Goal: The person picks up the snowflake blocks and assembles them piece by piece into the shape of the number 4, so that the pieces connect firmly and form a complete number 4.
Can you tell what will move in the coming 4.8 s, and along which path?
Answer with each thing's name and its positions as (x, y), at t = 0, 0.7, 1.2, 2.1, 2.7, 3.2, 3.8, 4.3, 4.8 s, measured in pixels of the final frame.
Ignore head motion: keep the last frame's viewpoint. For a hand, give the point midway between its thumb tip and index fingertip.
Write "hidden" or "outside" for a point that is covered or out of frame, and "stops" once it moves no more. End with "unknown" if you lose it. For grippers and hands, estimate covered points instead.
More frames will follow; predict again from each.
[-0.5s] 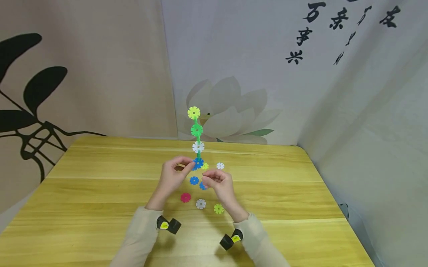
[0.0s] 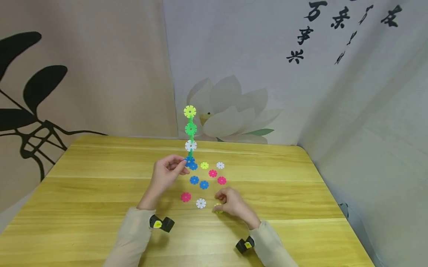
multicolored snowflake block assembly: (191, 137) (193, 137) (193, 138) (204, 145) (209, 153) (210, 158) (211, 162) (210, 162) (211, 166)
yellow snowflake block: (218, 208) (219, 207) (221, 208) (204, 168) (200, 169) (200, 173) (200, 175) (198, 176) (198, 179)
left hand: (183, 163) (182, 163) (182, 162) (184, 164) (185, 166) (185, 170) (185, 172) (183, 172) (184, 176)
right hand: (211, 204) (215, 208) (217, 205) (202, 170) (198, 168) (199, 171) (198, 174) (197, 176) (196, 179)

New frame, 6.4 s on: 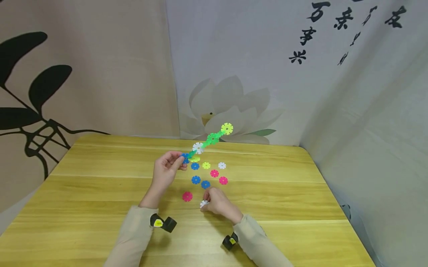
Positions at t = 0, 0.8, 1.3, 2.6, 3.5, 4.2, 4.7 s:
white snowflake block: (204, 204) (207, 171) (206, 164) (201, 159) stops
pink snowflake block: (187, 197) (187, 197) (187, 197) (187, 197) (187, 196) (194, 191) (211, 163)
right hand: (199, 206) (206, 171) (206, 164) (201, 161) (184, 196) (191, 186) (209, 163)

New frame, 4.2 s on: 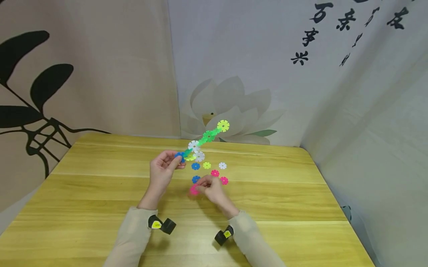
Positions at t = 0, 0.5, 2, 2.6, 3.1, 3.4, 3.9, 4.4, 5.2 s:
multicolored snowflake block assembly: (202, 142) (203, 143) (208, 151) (203, 153) (199, 152) (198, 152) (199, 157) (192, 147) (184, 139)
yellow snowflake block: (190, 157) (191, 158) (194, 163) (191, 165) (187, 165) (185, 164) (183, 168) (176, 158) (170, 154)
white snowflake block: (199, 156) (201, 158) (202, 161) (199, 164) (195, 163) (194, 164) (193, 166) (185, 157) (180, 153)
pink snowflake block: (195, 191) (213, 163) (210, 164) (208, 164) (205, 165) (203, 166) (199, 170) (194, 160) (188, 156)
left hand: (177, 156) (178, 157) (183, 163) (187, 164) (188, 166) (187, 166) (185, 168) (180, 160) (174, 156)
right hand: (192, 186) (211, 163) (209, 162) (207, 163) (204, 163) (202, 164) (198, 168) (205, 163) (218, 180)

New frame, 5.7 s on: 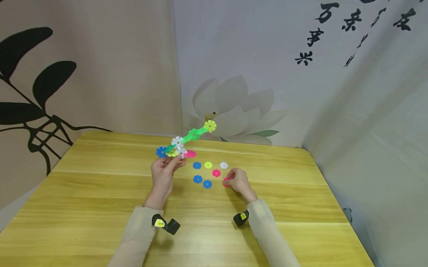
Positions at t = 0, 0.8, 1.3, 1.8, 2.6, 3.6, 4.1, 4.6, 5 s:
multicolored snowflake block assembly: (186, 139) (194, 140) (196, 141) (195, 143) (196, 143) (199, 145) (194, 139) (188, 137) (187, 138)
yellow snowflake block: (172, 154) (180, 154) (181, 155) (181, 159) (182, 159) (185, 160) (182, 157) (175, 155) (175, 155)
white snowflake block: (182, 153) (189, 154) (191, 155) (191, 158) (192, 158) (194, 158) (191, 155) (185, 153) (185, 153)
pink snowflake block: (191, 154) (198, 155) (199, 157) (199, 160) (200, 160) (203, 161) (200, 156) (194, 153) (193, 154)
pink snowflake block: (227, 180) (212, 160) (210, 157) (210, 160) (210, 161) (214, 161) (210, 155) (203, 153) (203, 153)
left hand: (176, 154) (183, 156) (186, 157) (187, 160) (187, 160) (192, 160) (189, 158) (183, 156) (181, 157)
right hand: (221, 181) (211, 160) (208, 158) (208, 161) (207, 161) (211, 162) (214, 153) (214, 164) (211, 171)

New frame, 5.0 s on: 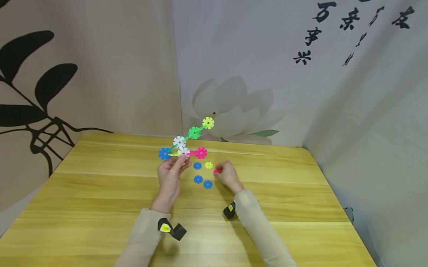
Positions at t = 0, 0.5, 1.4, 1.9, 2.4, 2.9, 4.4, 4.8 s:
multicolored snowflake block assembly: (187, 138) (187, 139) (189, 139) (190, 140) (191, 142) (192, 145) (176, 143) (176, 142)
yellow snowflake block: (175, 155) (175, 156) (176, 156) (177, 156) (178, 158) (179, 159) (164, 159) (164, 159)
white snowflake block: (184, 153) (185, 154) (186, 154) (186, 155) (187, 156) (188, 158) (173, 157) (173, 157)
pink snowflake block: (193, 154) (193, 154) (194, 154) (195, 156) (196, 157) (196, 160) (182, 158) (182, 158)
pink snowflake block: (201, 153) (202, 154) (203, 154) (203, 156) (205, 158) (204, 160) (191, 157) (191, 157)
pink snowflake block: (217, 171) (219, 172) (219, 171) (217, 158) (212, 157) (211, 158) (200, 156) (201, 156)
right hand: (211, 172) (213, 176) (215, 170) (215, 161) (211, 160) (210, 160) (220, 163) (221, 168)

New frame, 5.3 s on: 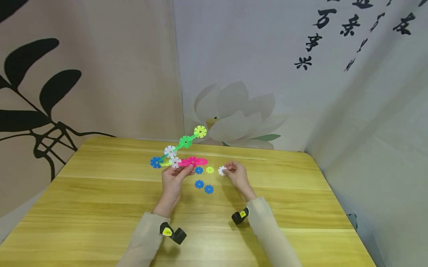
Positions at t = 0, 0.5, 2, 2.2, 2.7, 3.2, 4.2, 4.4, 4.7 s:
white snowflake block: (222, 171) (215, 163) (211, 164) (211, 165) (211, 167) (211, 166) (216, 160) stops
right hand: (220, 168) (214, 161) (211, 164) (211, 164) (210, 167) (210, 164) (213, 158) stops

